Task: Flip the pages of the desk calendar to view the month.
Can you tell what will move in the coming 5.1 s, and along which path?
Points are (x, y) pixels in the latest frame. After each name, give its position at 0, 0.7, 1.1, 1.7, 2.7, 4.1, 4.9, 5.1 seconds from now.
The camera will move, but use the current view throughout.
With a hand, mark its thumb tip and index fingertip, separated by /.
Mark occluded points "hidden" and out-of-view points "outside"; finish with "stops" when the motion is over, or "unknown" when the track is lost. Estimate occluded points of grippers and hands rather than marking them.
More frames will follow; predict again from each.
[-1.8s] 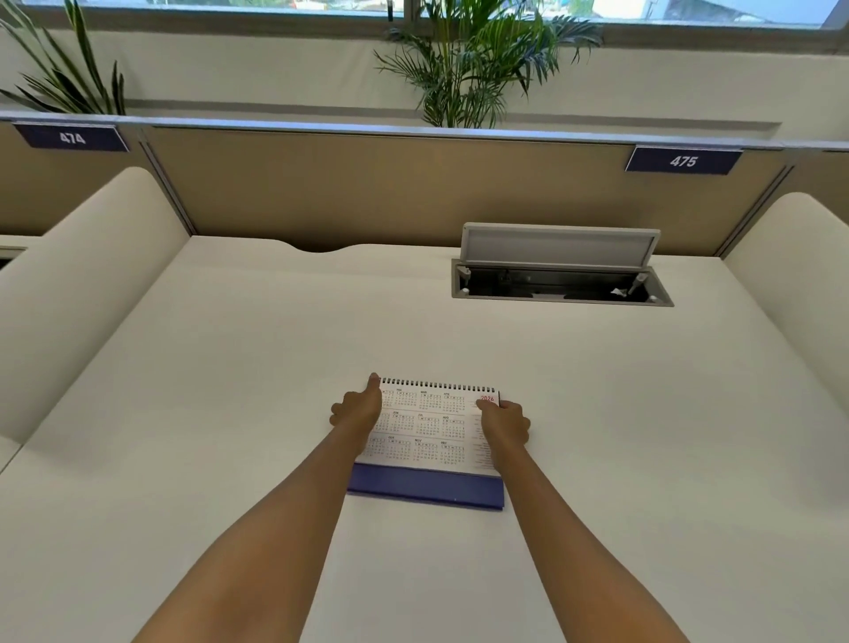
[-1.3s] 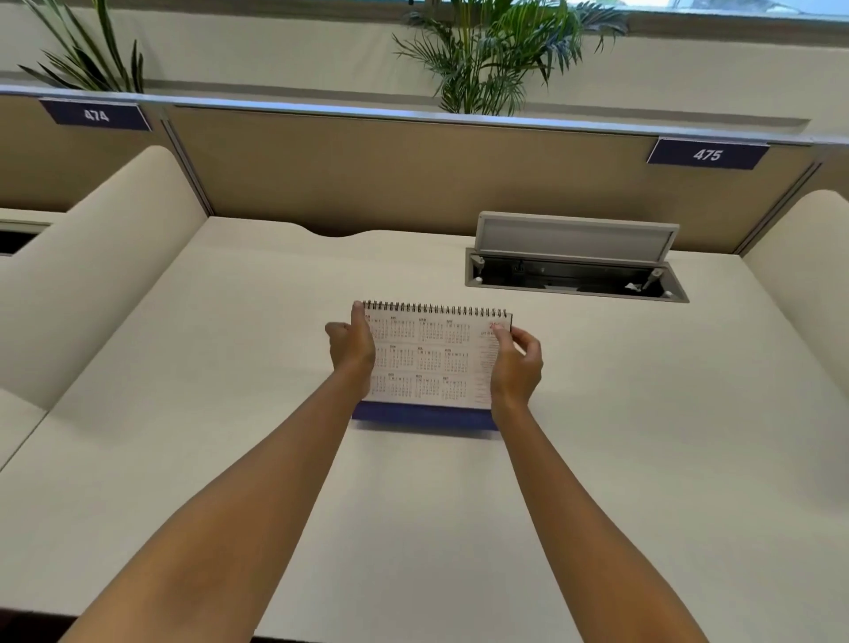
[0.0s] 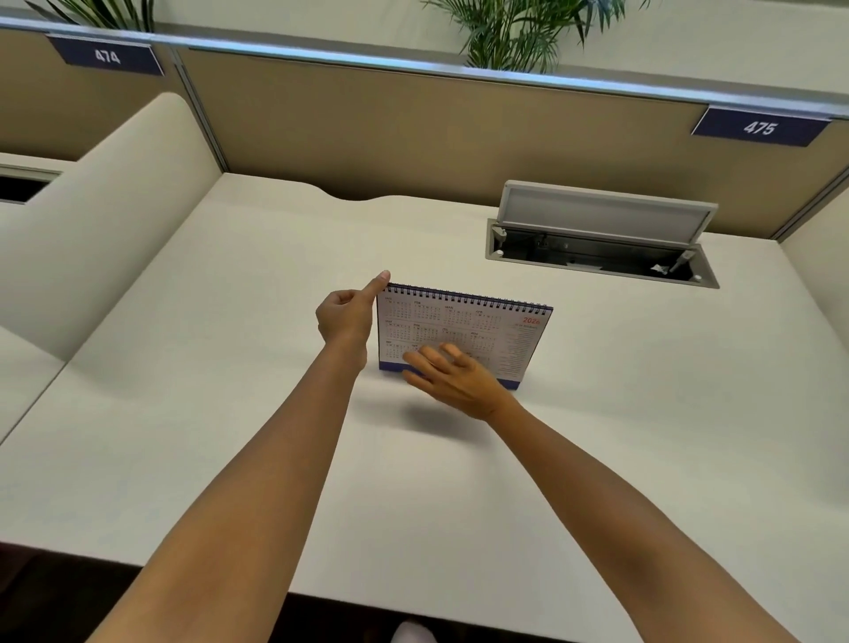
left hand: (386, 270)/(367, 299) (391, 274)/(385, 292) (385, 267)/(405, 283) (407, 273)/(410, 273) (408, 271)/(379, 281) (398, 255)/(412, 262) (393, 277)/(391, 273) (391, 275)/(385, 272)
right hand: (438, 374)/(415, 372) (445, 363)/(439, 372) (418, 345)/(438, 315) (438, 200)/(451, 172) (438, 367)/(431, 359) (455, 197)/(464, 159) (445, 392)/(411, 364) (447, 387)/(414, 363)

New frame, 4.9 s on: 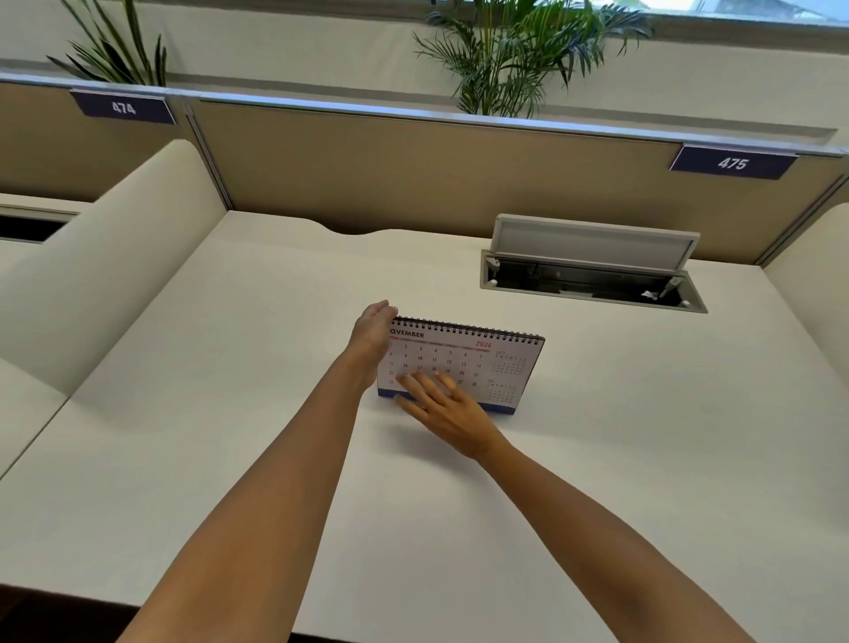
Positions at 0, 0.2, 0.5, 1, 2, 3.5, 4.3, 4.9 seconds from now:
left hand: (390, 308)/(388, 304) (388, 307)/(383, 304) (388, 303)/(384, 307) (390, 301)/(396, 315) (364, 272)/(410, 295) (404, 306)/(399, 323) (395, 292)/(410, 323) (365, 278)/(406, 289)
right hand: (443, 420)/(408, 393) (445, 416)/(411, 392) (445, 402)/(423, 388) (446, 397)/(443, 403) (451, 265)/(465, 244) (441, 399)/(438, 392) (444, 400)/(466, 387) (442, 246)/(467, 219)

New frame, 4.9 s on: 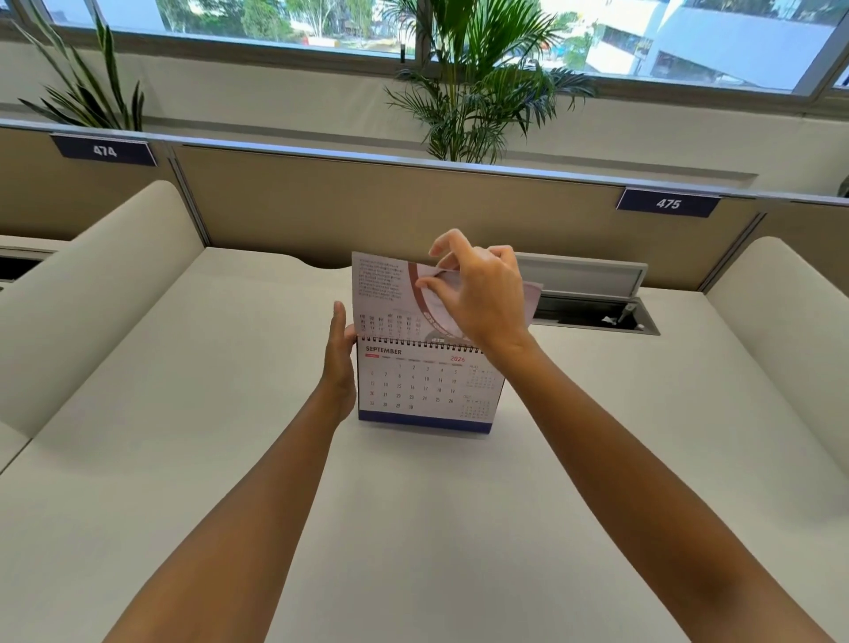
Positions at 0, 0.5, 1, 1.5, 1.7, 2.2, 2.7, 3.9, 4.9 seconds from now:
left hand: (346, 308)/(384, 317) (371, 325)/(381, 330) (375, 328)/(353, 330) (375, 327)/(344, 334) (376, 327)/(347, 333) (377, 324)/(353, 338) (368, 316)/(381, 323) (368, 322)/(364, 335) (371, 322)/(359, 339)
right hand: (417, 277)/(439, 252) (428, 296)/(440, 267) (419, 442)/(406, 425) (425, 417)/(420, 411) (432, 410)/(432, 417) (433, 411)/(438, 417) (436, 370)/(448, 372) (411, 403)/(417, 381) (426, 395)/(437, 400)

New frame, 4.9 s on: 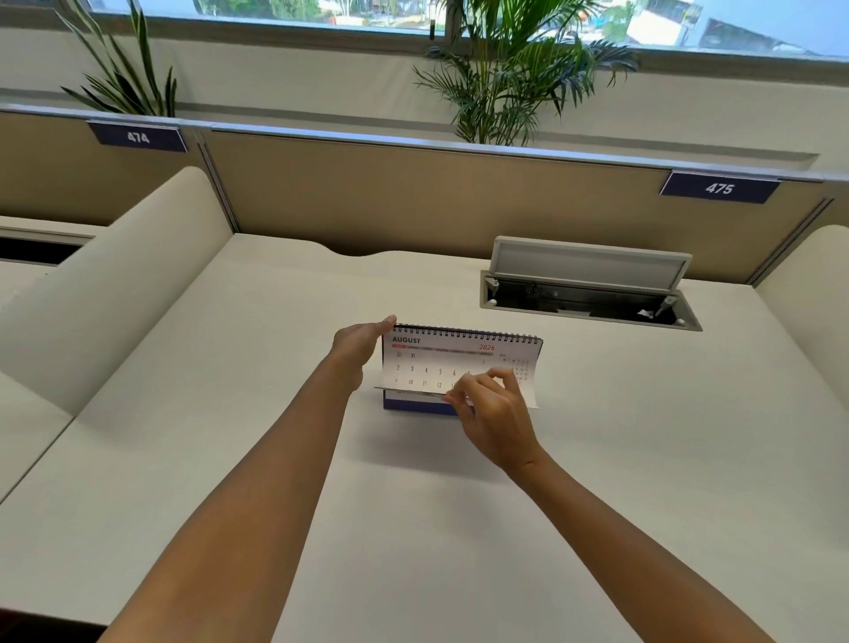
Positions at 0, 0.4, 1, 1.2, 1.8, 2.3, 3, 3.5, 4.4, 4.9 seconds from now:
left hand: (396, 313)/(383, 329) (397, 316)/(386, 334) (368, 308)/(396, 319) (365, 306)/(400, 319) (392, 318)/(402, 327) (391, 316)/(375, 313) (394, 318)/(391, 324) (368, 301)/(401, 320) (379, 295)/(411, 314) (401, 314)/(402, 330)
right hand: (452, 390)/(462, 396) (448, 410)/(460, 397) (442, 325)/(459, 312) (451, 271)/(468, 254) (431, 343)/(428, 328) (457, 430)/(439, 404) (451, 394)/(456, 398) (454, 343)/(466, 334) (475, 258)/(486, 249) (485, 304)/(491, 303)

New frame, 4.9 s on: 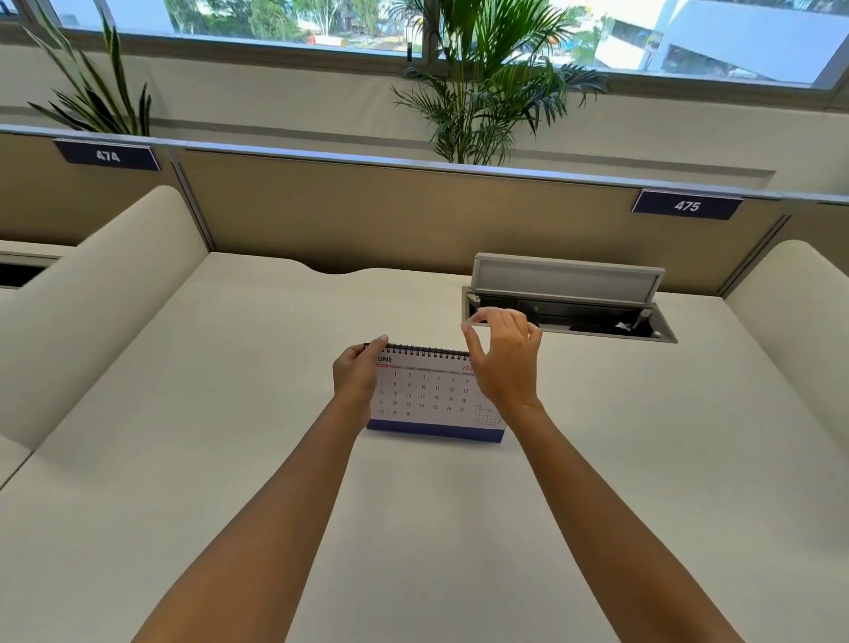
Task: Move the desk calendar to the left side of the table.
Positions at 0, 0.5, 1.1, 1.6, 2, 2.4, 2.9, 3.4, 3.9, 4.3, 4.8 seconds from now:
white spiral desk calendar with blue base: (436, 392) (436, 393) (438, 393) (438, 394) (439, 394) (426, 387) (366, 366) (311, 344) (247, 333) (227, 330) (227, 330)
left hand: (382, 335)/(383, 351) (384, 336)/(372, 353) (385, 334)/(381, 354) (386, 335)/(380, 355) (384, 337)/(381, 357) (364, 337)/(361, 358) (259, 313)/(311, 338) (195, 288)/(257, 315) (147, 306)/(173, 306) (136, 310)/(158, 305) (151, 298)/(160, 301)
right hand: (466, 324)/(472, 322) (492, 338)/(499, 337) (507, 352)/(525, 371) (515, 359)/(515, 383) (533, 355)/(509, 390) (514, 350)/(499, 390) (450, 331)/(429, 358) (390, 320)/(375, 332) (310, 306)/(298, 316) (285, 311)/(278, 313) (277, 317)/(291, 316)

